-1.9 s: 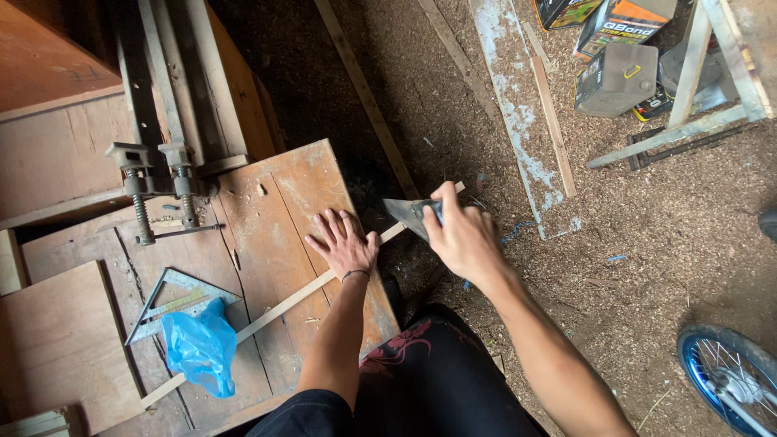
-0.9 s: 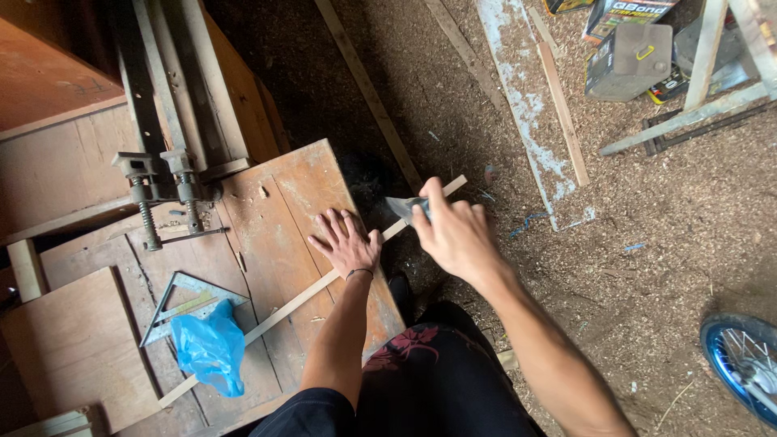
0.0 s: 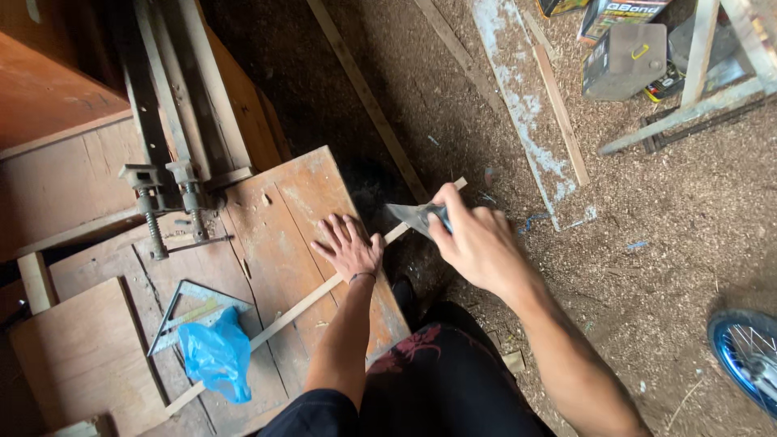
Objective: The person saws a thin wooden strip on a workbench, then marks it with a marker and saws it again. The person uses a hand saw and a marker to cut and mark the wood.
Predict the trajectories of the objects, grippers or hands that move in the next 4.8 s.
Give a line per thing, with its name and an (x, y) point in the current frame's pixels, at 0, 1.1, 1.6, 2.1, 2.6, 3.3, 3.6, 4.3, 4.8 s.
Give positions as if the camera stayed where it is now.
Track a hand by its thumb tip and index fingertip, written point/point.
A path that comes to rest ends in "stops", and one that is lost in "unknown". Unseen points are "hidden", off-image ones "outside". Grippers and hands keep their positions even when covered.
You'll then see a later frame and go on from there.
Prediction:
hand saw with black and orange handle: (419, 217) (413, 214) (419, 216) (432, 221) (432, 225) (426, 217) (402, 208) (409, 214) (403, 206)
right hand: (439, 224)/(447, 221) (420, 218)/(428, 213) (431, 217)/(438, 213) (451, 230)/(457, 222) (457, 233)/(464, 227) (453, 222)/(457, 219) (408, 209)/(418, 206) (424, 225)/(434, 219) (405, 202)/(419, 199)

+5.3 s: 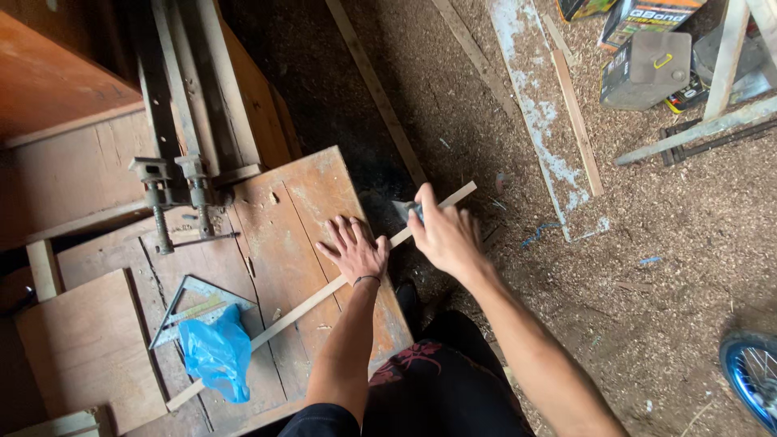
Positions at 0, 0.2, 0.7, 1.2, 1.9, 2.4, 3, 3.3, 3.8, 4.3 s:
hand saw with black and orange handle: (409, 211) (410, 215) (411, 216) (422, 225) (406, 217) (410, 217) (424, 229) (420, 223) (434, 229) (438, 231)
left hand: (382, 237)/(349, 216) (379, 241)/(349, 221) (360, 270)/(327, 235) stops
right hand: (412, 208)/(424, 204) (419, 218)/(427, 213) (414, 216)/(423, 208) (436, 227)/(444, 227) (411, 213)/(421, 214) (421, 220)/(430, 219) (442, 232)/(450, 230) (441, 230)/(449, 233) (458, 233)/(466, 233) (456, 230)/(465, 227)

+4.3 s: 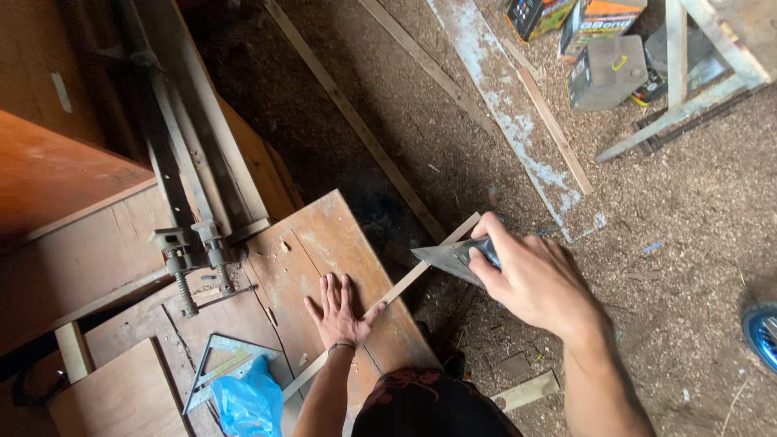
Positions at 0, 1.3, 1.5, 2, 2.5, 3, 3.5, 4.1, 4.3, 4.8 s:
hand saw with black and orange handle: (456, 259) (443, 261) (429, 260) (429, 257) (438, 266) (428, 267) (426, 261) (442, 264) (411, 256) (412, 253)
long thin wooden strip: (354, 330) (345, 335) stops
left hand: (383, 305)/(342, 274) (380, 304)/(338, 275) (382, 306)/(341, 276) (380, 304)/(340, 275) (380, 302)/(342, 272) (399, 285)/(368, 251) (402, 298)/(372, 255) stops
right hand: (474, 255)/(482, 251) (469, 267)/(475, 265) (444, 267)/(450, 264) (445, 257)/(454, 257) (458, 262)/(464, 252) (445, 264)/(450, 253) (446, 266)/(452, 257) (458, 264)/(463, 262) (414, 256)/(421, 250) (423, 255)/(429, 248)

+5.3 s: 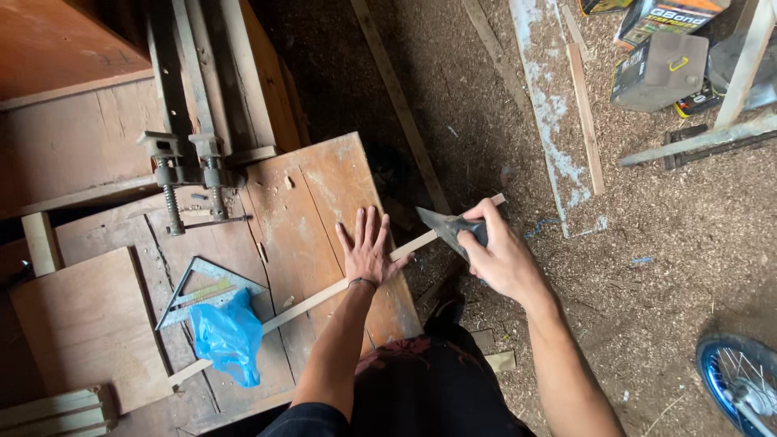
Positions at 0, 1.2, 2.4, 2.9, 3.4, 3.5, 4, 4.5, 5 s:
hand saw with black and orange handle: (452, 229) (455, 226) (469, 234) (457, 229) (450, 223) (463, 232) (450, 224) (438, 213) (450, 219)
right hand: (463, 231)/(468, 222) (461, 230)/(473, 229) (495, 240)/(503, 238) (474, 236)/(486, 239) (465, 227)/(478, 228) (487, 242)/(498, 242) (465, 227)/(475, 229) (439, 220)/(452, 218) (470, 218)/(480, 219)

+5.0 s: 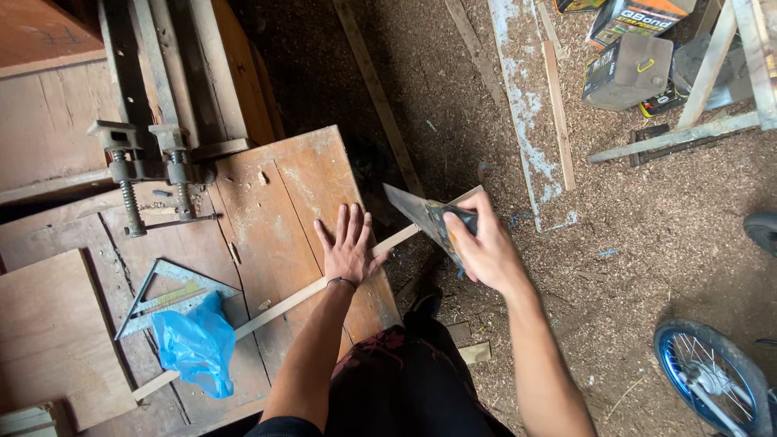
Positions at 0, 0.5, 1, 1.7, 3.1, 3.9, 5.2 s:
hand saw with black and orange handle: (431, 217) (447, 230) (458, 255) (442, 226) (425, 222) (429, 222) (422, 214)
right hand: (452, 216)/(461, 216) (470, 240)/(480, 236) (485, 272)/(492, 263) (469, 227)/(478, 228) (437, 220)/(448, 228) (440, 210)/(453, 216) (426, 197)/(436, 198)

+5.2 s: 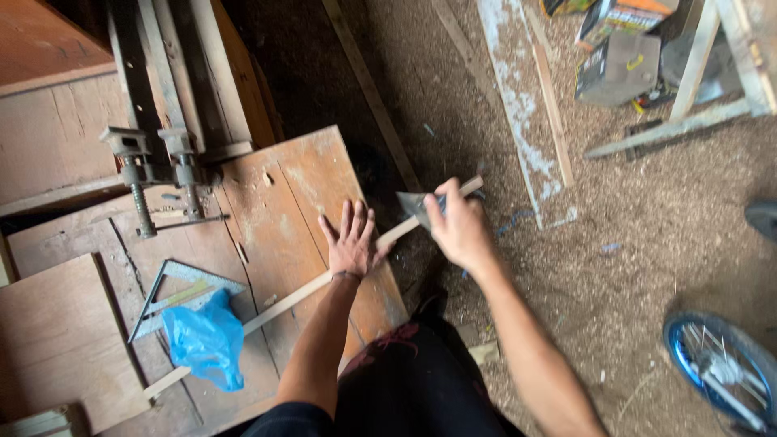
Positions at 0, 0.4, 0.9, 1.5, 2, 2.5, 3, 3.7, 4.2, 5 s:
hand saw with black and orange handle: (420, 206) (418, 207) (424, 209) (417, 207) (416, 202) (417, 205) (432, 206) (528, 166) (370, 180) (276, 282)
long thin wooden strip: (317, 283) (314, 286) (314, 282) (312, 286) (314, 281) (314, 283) (317, 280) (320, 282) (316, 288) (324, 309)
left hand: (388, 245)/(369, 209) (389, 246)/(367, 210) (388, 244)/(367, 208) (388, 245)/(366, 210) (386, 246)/(366, 210) (385, 247)/(365, 210) (386, 246)/(368, 210) (391, 245)/(367, 209) (379, 267)/(363, 243) (363, 313)/(333, 301)
right hand: (423, 189)/(433, 191) (429, 193)/(437, 196) (438, 201)/(444, 208) (428, 189)/(436, 194) (429, 190)/(436, 191) (431, 194)/(436, 198) (447, 194)/(453, 197) (520, 201)/(542, 184) (459, 168)/(448, 168) (311, 228)/(321, 240)

